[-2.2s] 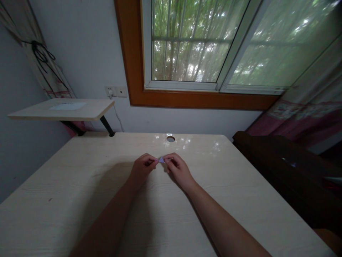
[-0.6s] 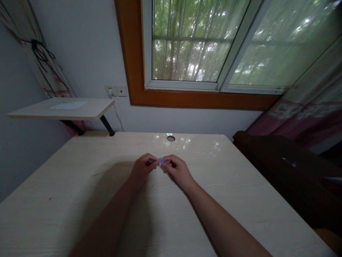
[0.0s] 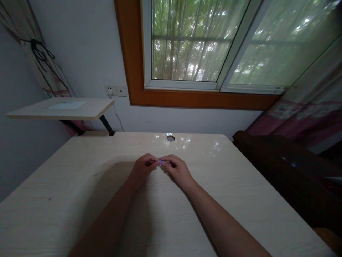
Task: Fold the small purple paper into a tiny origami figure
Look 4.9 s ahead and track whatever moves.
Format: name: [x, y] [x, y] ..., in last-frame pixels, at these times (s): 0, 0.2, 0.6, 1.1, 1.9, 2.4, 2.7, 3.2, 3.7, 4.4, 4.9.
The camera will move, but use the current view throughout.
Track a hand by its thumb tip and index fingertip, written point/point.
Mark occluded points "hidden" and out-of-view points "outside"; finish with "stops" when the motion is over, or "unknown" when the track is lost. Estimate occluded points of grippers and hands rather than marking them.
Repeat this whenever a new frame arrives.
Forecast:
small purple origami paper: [161, 163] [161, 163] [160, 161] [159, 160] [162, 154] [164, 153] [165, 151] [160, 156] [158, 157] [160, 161] [159, 161]
left hand: [159, 163]/[158, 165] [159, 163]/[158, 165] [159, 162]/[158, 163] [156, 159]/[155, 160] [156, 158]/[154, 155] [155, 156]/[153, 155] [154, 156]/[152, 155] [156, 158]/[156, 158] [156, 158]/[154, 159] [157, 161]/[157, 162] [157, 161]/[156, 162]
right hand: [163, 164]/[161, 161] [163, 164]/[160, 163] [163, 163]/[162, 161] [164, 161]/[164, 161] [170, 158]/[167, 158] [172, 157]/[169, 156] [173, 156]/[170, 156] [168, 159]/[166, 160] [166, 161]/[164, 161] [164, 163]/[162, 163] [164, 163]/[162, 164]

